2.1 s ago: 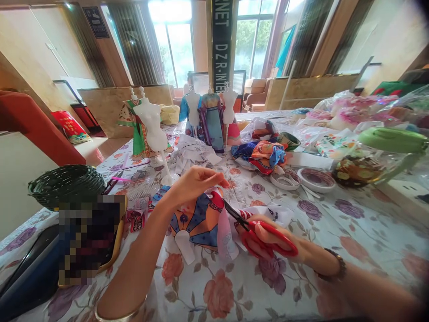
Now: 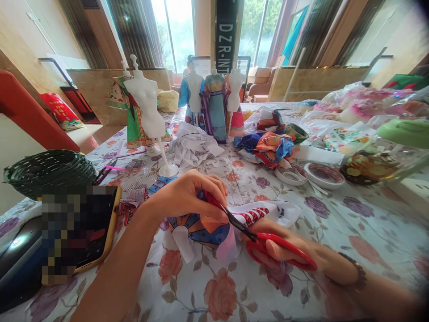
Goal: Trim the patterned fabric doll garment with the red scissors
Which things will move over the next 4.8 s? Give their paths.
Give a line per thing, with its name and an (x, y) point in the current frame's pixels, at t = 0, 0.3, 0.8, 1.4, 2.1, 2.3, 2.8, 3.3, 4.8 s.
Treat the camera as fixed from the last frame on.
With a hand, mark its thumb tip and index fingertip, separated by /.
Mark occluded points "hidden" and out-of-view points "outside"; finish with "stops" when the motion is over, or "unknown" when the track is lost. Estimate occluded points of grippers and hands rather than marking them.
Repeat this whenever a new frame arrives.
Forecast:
right hand: (266, 246)/(270, 262) (266, 247)/(270, 259) (262, 247)/(273, 257) (261, 244)/(271, 264) (257, 243)/(275, 264) (259, 245)/(274, 267) (260, 243)/(276, 268) (260, 244)/(275, 265) (257, 241)/(280, 261)

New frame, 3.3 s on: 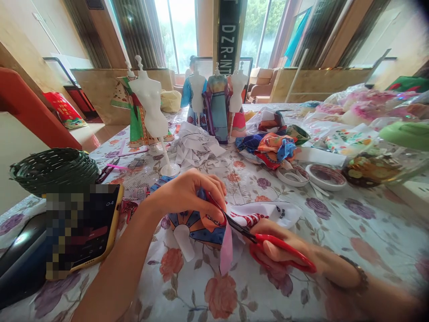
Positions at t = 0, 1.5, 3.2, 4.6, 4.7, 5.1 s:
left hand: (225, 222)/(227, 215) (232, 228)/(228, 221) (229, 230)/(230, 220) (221, 208)/(231, 206) (223, 210)/(229, 206) (225, 208)/(226, 206)

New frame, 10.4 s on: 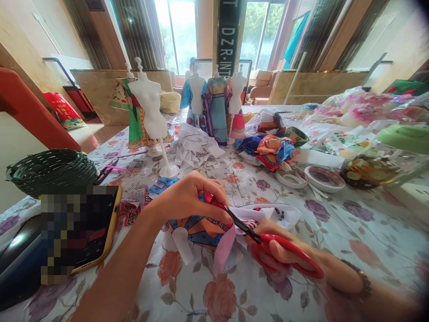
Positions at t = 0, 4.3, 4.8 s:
patterned fabric doll garment: (212, 226) (213, 214) (212, 215)
left hand: (235, 225)/(229, 220) (219, 183)/(212, 185) (218, 180)/(214, 185)

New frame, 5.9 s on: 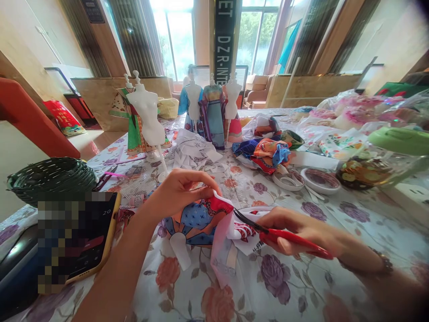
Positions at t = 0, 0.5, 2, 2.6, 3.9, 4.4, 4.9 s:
red-handled scissors: (275, 233) (275, 233) (271, 235) (270, 236) (270, 238) (269, 240) (268, 242)
left hand: (221, 192)/(216, 198) (219, 191)/(218, 195) (232, 209)/(231, 211) (235, 217)/(233, 212) (232, 214)/(234, 215) stops
right hand: (274, 251)/(276, 253) (274, 251)/(273, 253) (272, 241)/(274, 253) (270, 244)/(261, 256) (272, 242)/(280, 258) unknown

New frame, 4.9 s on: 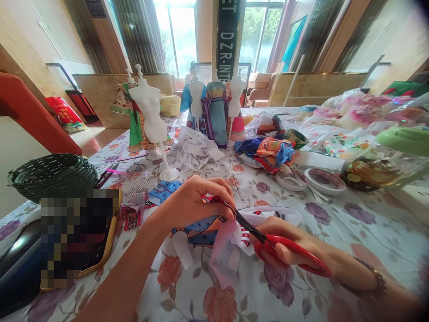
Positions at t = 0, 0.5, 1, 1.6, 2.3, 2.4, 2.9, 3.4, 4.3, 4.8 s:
right hand: (267, 250)/(280, 257) (273, 247)/(285, 263) (270, 249)/(284, 262) (277, 245)/(285, 264) (275, 246)/(289, 268) (273, 246)/(290, 269) (278, 245)/(295, 273) (276, 247)/(293, 277) (276, 242)/(291, 274) (276, 246)/(287, 265)

